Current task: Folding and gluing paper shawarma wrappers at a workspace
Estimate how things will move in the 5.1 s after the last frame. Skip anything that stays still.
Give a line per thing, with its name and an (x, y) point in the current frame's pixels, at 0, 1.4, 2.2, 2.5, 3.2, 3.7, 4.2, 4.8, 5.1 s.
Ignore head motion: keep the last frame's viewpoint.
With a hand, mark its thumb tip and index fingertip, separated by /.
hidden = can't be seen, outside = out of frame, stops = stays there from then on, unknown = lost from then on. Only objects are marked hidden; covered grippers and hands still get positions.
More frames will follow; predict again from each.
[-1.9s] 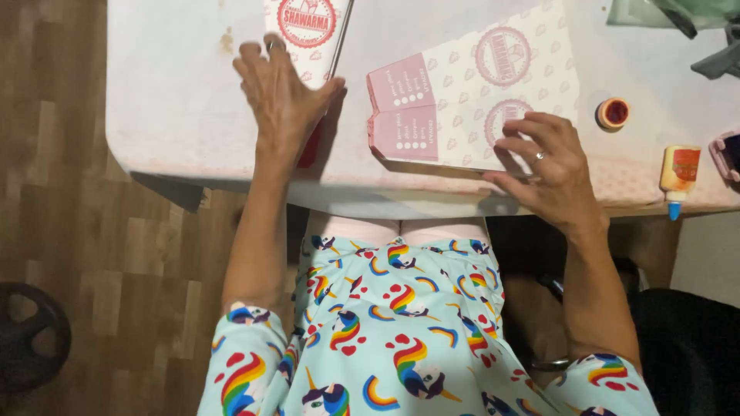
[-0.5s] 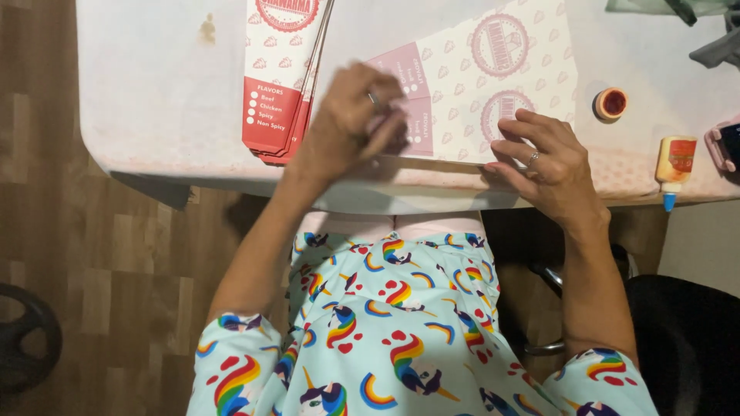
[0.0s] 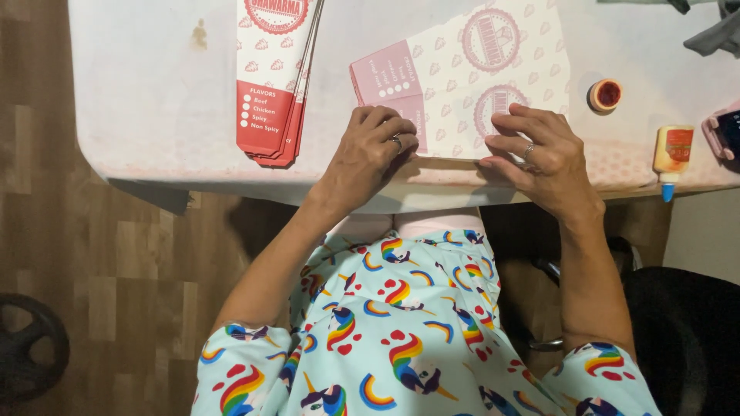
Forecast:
left hand: (416, 151)/(413, 145) (416, 140)/(410, 144) (387, 148)/(381, 147) (381, 146)/(374, 148) (382, 136)/(369, 145) (382, 135)/(369, 143) (372, 137)/(403, 149) (394, 168)/(418, 145) (401, 168)/(428, 147)
right hand: (485, 155)/(488, 141) (462, 152)/(467, 146) (427, 149)/(431, 151) (427, 145)/(434, 149) (432, 145)/(435, 138) (432, 147)/(434, 139) (431, 148)/(434, 141) (453, 147)/(459, 140) (453, 147)/(453, 135)

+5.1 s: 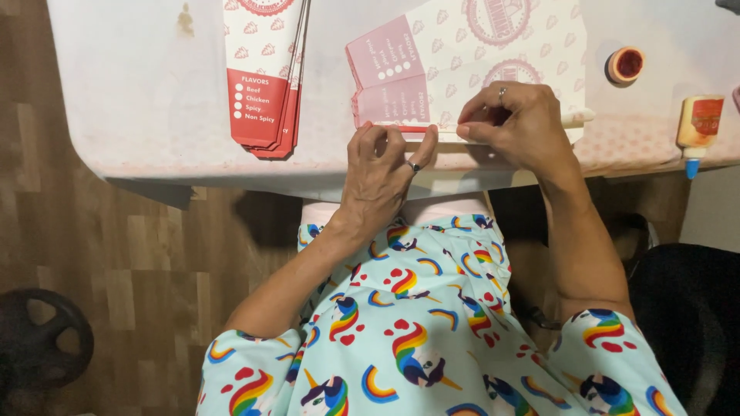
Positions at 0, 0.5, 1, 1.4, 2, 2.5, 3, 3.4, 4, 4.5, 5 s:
small round jar with red centre: (624, 65) (624, 65) (624, 65) (624, 65) (624, 65) (523, 121) (556, 129) (590, 124) (456, 127) (412, 123) hidden
left hand: (407, 154)/(435, 131) (415, 156)/(442, 127) (435, 174)/(462, 125) (430, 173)/(459, 125) (429, 166)/(459, 122) (427, 170)/(455, 124) (428, 168)/(455, 124) (429, 167)/(455, 126) (438, 161)/(420, 119) (440, 166)/(428, 119) (453, 139)/(439, 117)
right hand: (462, 130)/(462, 117) (494, 123)/(505, 119) (498, 126)/(504, 119) (515, 123)/(532, 122) (599, 110)/(602, 107) (499, 119)/(509, 111) (537, 138)/(548, 121) (573, 134)/(591, 117) (442, 145)/(470, 101) (402, 127)/(419, 86) (456, 135)/(459, 123)

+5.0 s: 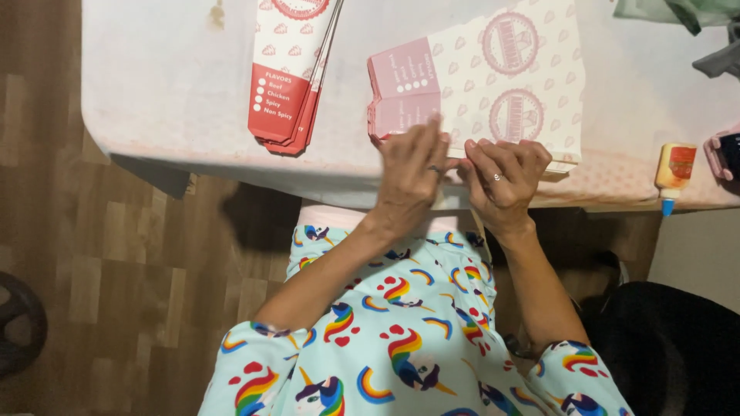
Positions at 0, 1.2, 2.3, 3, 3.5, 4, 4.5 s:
left hand: (460, 157)/(450, 135) (348, 126)/(361, 92) (421, 166)/(433, 155) (452, 167)/(440, 124) (453, 161)/(438, 125) (449, 161)/(436, 126) (417, 113)/(418, 112)
right hand: (462, 154)/(466, 143) (469, 150)/(468, 148) (469, 143)/(470, 145) (467, 124)/(469, 129) (478, 14)/(481, 20) (466, 125)/(471, 127) (460, 130)/(464, 133)

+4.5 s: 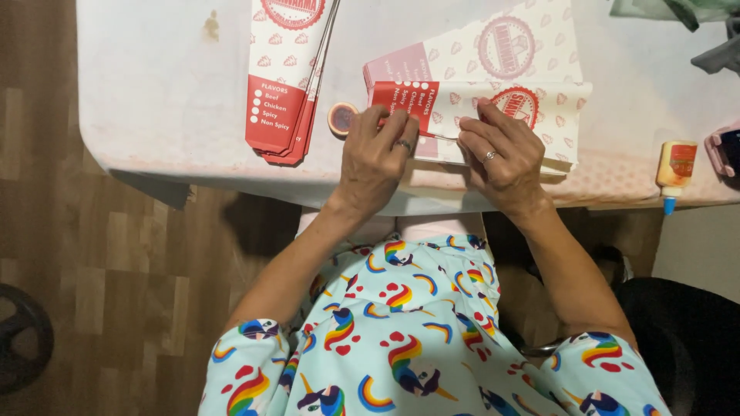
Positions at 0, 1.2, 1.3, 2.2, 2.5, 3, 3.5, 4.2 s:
red and white paper shawarma wrapper: (474, 110) (483, 112) (483, 112) (481, 108) (481, 109) (478, 108) (479, 109) (490, 103)
left hand: (413, 119)/(414, 117) (412, 132)/(412, 134) (417, 130)/(417, 133) (429, 127)/(427, 129) (427, 125)/(454, 119) (447, 153)/(474, 124) (436, 143)/(441, 125) (446, 161)/(463, 154)
right hand: (457, 134)/(461, 137) (533, 147)/(535, 155) (532, 146)/(535, 153) (536, 150)/(535, 151) (554, 157)/(538, 150) (512, 168)/(523, 153) (336, 138)/(332, 136) (368, 90)/(361, 73)

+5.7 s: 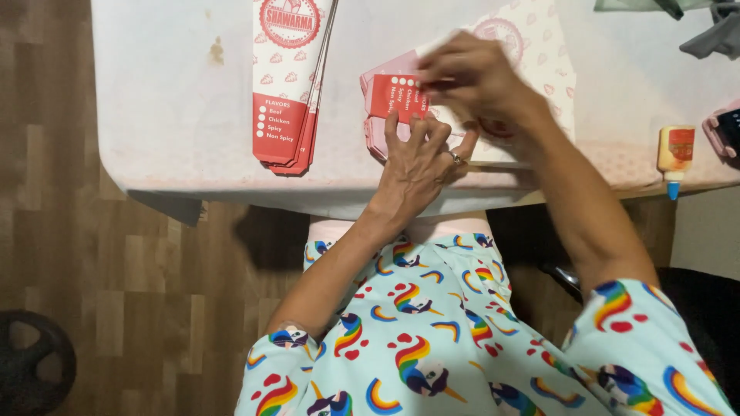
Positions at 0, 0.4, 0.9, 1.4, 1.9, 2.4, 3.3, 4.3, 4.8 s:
red and white paper shawarma wrapper: (476, 116) (473, 111) (482, 110) (297, 65) (290, 73) (315, 79) stops
red and white paper shawarma wrapper: (520, 55) (520, 55) (520, 55) (520, 55) (520, 55) (520, 55) (520, 55) (476, 96) (473, 97)
left hand: (459, 157)/(475, 130) (469, 169)/(475, 125) (441, 129)/(459, 129) (238, 56)/(252, 48) (312, 102)/(264, 73) (326, 100)/(282, 61) (437, 154)/(434, 144) (440, 147)/(434, 147) (432, 155)/(431, 148)
right hand: (422, 98)/(416, 77) (504, 79)/(508, 61) (604, 90)/(609, 76) (604, 86)/(611, 77) (613, 94)/(629, 69) (497, 159)/(505, 146) (499, 157)/(504, 153) (498, 153)/(504, 148) (485, 154)/(494, 148)

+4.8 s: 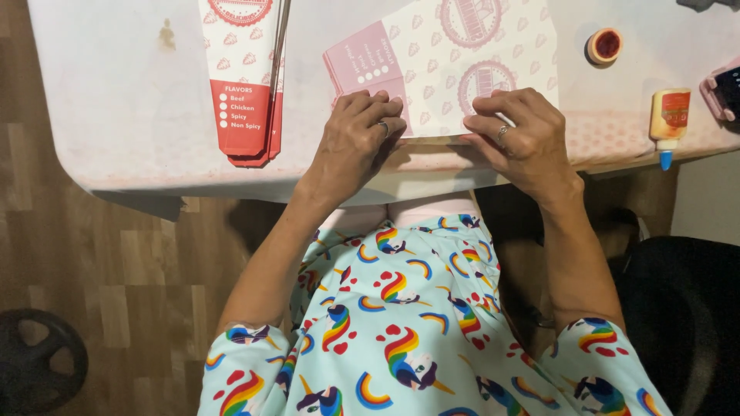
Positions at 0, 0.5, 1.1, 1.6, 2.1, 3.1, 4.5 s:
red and white paper shawarma wrapper: (444, 67) (445, 65) (442, 67) (435, 66) (430, 69) (422, 66) (462, 56)
left hand: (404, 133)/(402, 125) (404, 129)/(403, 124) (407, 124)/(401, 122) (379, 130)/(376, 130) (368, 131)/(361, 133) (365, 121)/(343, 127) (381, 152)/(442, 125)
right hand: (459, 129)/(469, 123) (460, 132)/(469, 122) (436, 134)/(439, 124) (414, 133)/(419, 133) (412, 130)/(422, 134) (418, 127)/(422, 124) (462, 124)/(464, 117)

